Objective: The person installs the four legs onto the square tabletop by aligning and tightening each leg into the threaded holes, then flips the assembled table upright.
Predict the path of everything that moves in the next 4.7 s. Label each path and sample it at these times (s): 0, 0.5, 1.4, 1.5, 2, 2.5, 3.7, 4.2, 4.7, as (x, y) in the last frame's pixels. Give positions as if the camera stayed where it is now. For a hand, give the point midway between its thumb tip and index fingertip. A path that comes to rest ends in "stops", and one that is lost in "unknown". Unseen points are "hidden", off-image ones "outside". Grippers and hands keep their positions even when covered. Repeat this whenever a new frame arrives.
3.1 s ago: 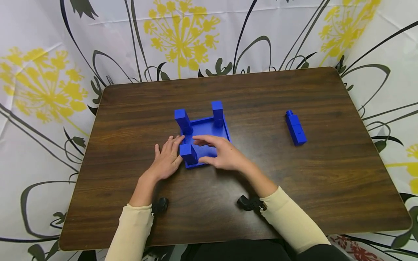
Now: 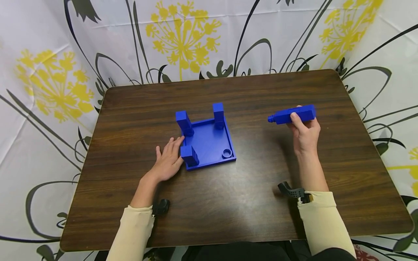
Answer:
blue table leg with threaded tip: (293, 115) (256, 125) (230, 143) (229, 144) stops
right hand: (284, 111) (246, 121) (216, 142) (215, 143) (215, 143) (216, 143) (215, 147) stops

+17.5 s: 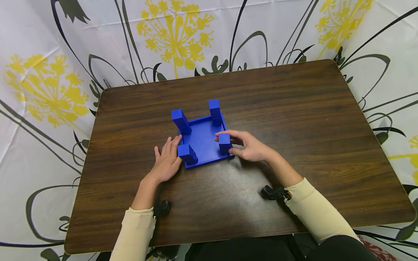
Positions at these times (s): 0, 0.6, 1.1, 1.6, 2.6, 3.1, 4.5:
right hand: (215, 143) (213, 144) (213, 145) (213, 144) (213, 144) (213, 144) (223, 130)

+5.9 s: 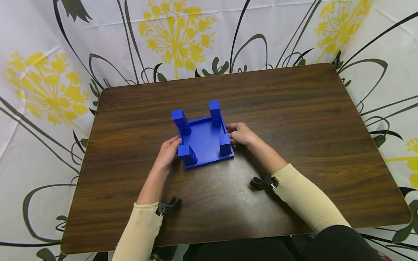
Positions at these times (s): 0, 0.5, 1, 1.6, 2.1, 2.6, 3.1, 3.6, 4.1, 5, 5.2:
blue square tabletop with attached legs: (206, 141) (205, 142) (205, 139) (205, 138) (205, 139) (205, 138) (203, 137) (203, 136) (202, 133) (201, 128) (202, 129)
blue table leg with threaded tip: (225, 145) (224, 146) (225, 146) (225, 145) (225, 144) (225, 139) (220, 134) (220, 125) (218, 106) (217, 90) (218, 91)
right hand: (217, 131) (217, 131) (217, 128) (216, 127) (217, 125) (221, 129) (218, 131) (218, 129) (218, 127) (218, 122) (219, 119)

